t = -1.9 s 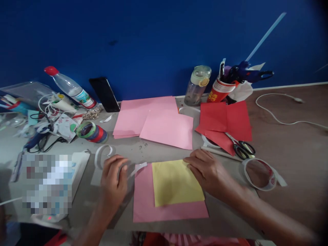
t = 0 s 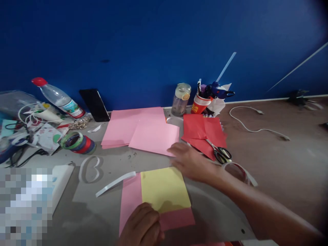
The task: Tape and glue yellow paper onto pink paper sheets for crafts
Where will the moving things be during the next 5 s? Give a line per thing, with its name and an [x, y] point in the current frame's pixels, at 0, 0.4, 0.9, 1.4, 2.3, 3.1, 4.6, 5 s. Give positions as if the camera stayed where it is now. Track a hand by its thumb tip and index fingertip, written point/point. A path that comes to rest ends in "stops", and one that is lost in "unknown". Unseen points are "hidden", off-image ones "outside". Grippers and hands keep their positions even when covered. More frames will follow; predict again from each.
yellow paper sheet: [164, 189] [163, 190] [163, 189] [160, 185] [158, 164] [158, 159] stops
pink paper sheet: [161, 215] [159, 219] [160, 219] [164, 214] [158, 205] [159, 201] stops
left hand: [158, 224]/[162, 229] [153, 220]/[155, 206] [155, 223]/[155, 202] [153, 215]/[153, 188] [140, 173]/[134, 159] [151, 190]/[158, 183] [161, 205]/[160, 184] [161, 206]/[159, 184]
right hand: [173, 160]/[170, 157] [185, 208]/[171, 190] [181, 208]/[174, 196] [181, 181]/[176, 186] [175, 167]/[173, 149] [172, 159]/[172, 145] [168, 196]/[164, 174] [167, 206]/[160, 184]

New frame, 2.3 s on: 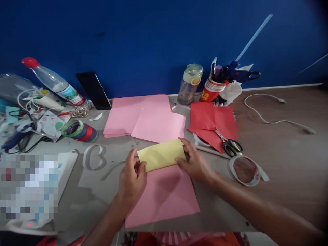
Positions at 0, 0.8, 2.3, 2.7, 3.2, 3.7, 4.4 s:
yellow paper sheet: [161, 154] [161, 149] stops
left hand: [143, 162]/[136, 148] [154, 180]/[161, 172] [164, 193]/[163, 174] stops
right hand: [179, 158]/[178, 139] [176, 150]/[177, 135] [171, 186]/[167, 164] [170, 196]/[163, 174] [170, 195]/[164, 173] [170, 193]/[163, 171] [171, 193]/[164, 167]

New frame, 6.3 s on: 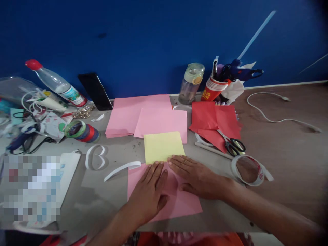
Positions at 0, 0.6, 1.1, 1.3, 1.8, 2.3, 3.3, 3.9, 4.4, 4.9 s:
black-handled scissors: [232, 144] [232, 144] [232, 144] [232, 144] [232, 144] [232, 144] [229, 139] [226, 137] stops
utility knife: [212, 150] [212, 150] [212, 150] [212, 150] [212, 150] [212, 150] [212, 150] [209, 148] [215, 152] [195, 157]
left hand: [165, 194]/[167, 172] [164, 193]/[167, 172] [168, 198]/[163, 173] [167, 200]/[159, 172] [168, 196]/[156, 171] [166, 192]/[160, 169] [175, 186]/[173, 166] [175, 185]/[173, 166] [174, 185]/[173, 167] [171, 184]/[173, 167]
right hand: [179, 187]/[169, 165] [188, 185]/[180, 160] [172, 199]/[164, 170] [171, 196]/[165, 169] [186, 185]/[177, 166] [208, 191]/[197, 177] [234, 145]/[230, 139] [222, 156]/[217, 152] [220, 162]/[213, 165] [199, 163]/[197, 171]

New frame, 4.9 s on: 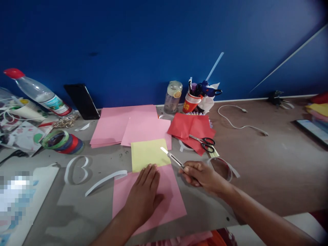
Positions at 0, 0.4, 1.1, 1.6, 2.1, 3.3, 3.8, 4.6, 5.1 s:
yellow paper sheet: [150, 155] [151, 153] [153, 154] [153, 157] [159, 161] [155, 178] [155, 180] [151, 180] [148, 172]
pink paper sheet: [149, 198] [150, 199] [152, 196] [152, 196] [153, 195] [154, 203] [154, 206] [150, 206] [142, 197]
utility knife: [177, 161] [196, 159] [192, 161] [194, 164] [191, 166] [189, 165] [188, 167] [186, 166] [185, 169]
left hand: [158, 191]/[159, 173] [159, 172]/[161, 158] [155, 147]/[156, 143] [151, 147]/[155, 147] [151, 156]/[160, 155] [160, 199]/[163, 192] [165, 199]/[165, 194] [155, 201]/[159, 196] [149, 176]/[156, 175]
right hand: [182, 167]/[181, 175] [202, 164]/[200, 168] [200, 168]/[193, 170] [202, 171]/[199, 177] [199, 172]/[198, 179] [199, 171]/[193, 173] [199, 174]/[193, 174] [197, 172]/[190, 173] [197, 174]/[190, 176]

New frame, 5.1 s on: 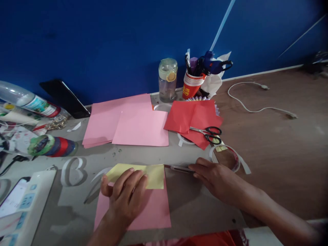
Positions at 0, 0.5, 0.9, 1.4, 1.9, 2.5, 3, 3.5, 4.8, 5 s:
yellow paper sheet: [137, 176] [139, 161] [143, 152] [143, 152] [144, 152] [144, 152] [144, 153] [144, 152] [143, 155] [143, 155]
utility knife: [182, 169] [180, 169] [180, 168] [178, 169] [178, 170] [174, 169] [171, 169] [169, 170] [160, 172] [158, 176]
left hand: [139, 180]/[146, 179] [147, 190]/[156, 189] [157, 178]/[156, 160] unknown
right hand: [197, 173]/[190, 175] [202, 175]/[182, 166] [199, 174]/[183, 167] [194, 175]/[181, 169] [192, 176]/[179, 169] [188, 175]/[176, 169] [186, 174]/[173, 169] [182, 174]/[170, 170] [173, 175]/[161, 172] [171, 179]/[159, 175]

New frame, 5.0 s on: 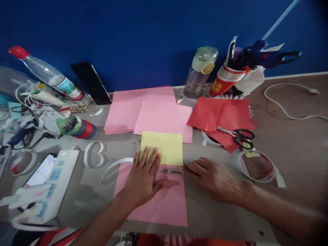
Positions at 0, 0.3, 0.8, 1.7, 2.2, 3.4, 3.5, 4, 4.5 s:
yellow paper sheet: [161, 148] [160, 148] [163, 148] [165, 147] [165, 146] [166, 147] [166, 149] [158, 156] [160, 159]
pink paper sheet: [152, 193] [152, 193] [155, 194] [158, 192] [157, 191] [157, 191] [157, 192] [160, 192] [159, 195]
white tape backing strip: [115, 164] [115, 164] [115, 164] [118, 161] [119, 160] [138, 161] stops
utility knife: [178, 172] [190, 176] [194, 175] [198, 172] [197, 172] [190, 181] [190, 181] [201, 172] [196, 161]
left hand: [166, 184]/[162, 155] [163, 185]/[160, 158] [151, 170]/[157, 159] [134, 165]/[140, 163] [123, 159]/[124, 158] [150, 139]/[149, 132] [150, 142]/[149, 141] [140, 147]/[139, 144] [139, 147]/[137, 146]
right hand: [193, 177]/[180, 170] [208, 183]/[193, 174] [212, 183]/[198, 175] [213, 181]/[202, 172] [214, 181]/[201, 172] [207, 188]/[193, 181] [208, 188]/[193, 180] [220, 185]/[204, 173] [192, 178]/[187, 164]

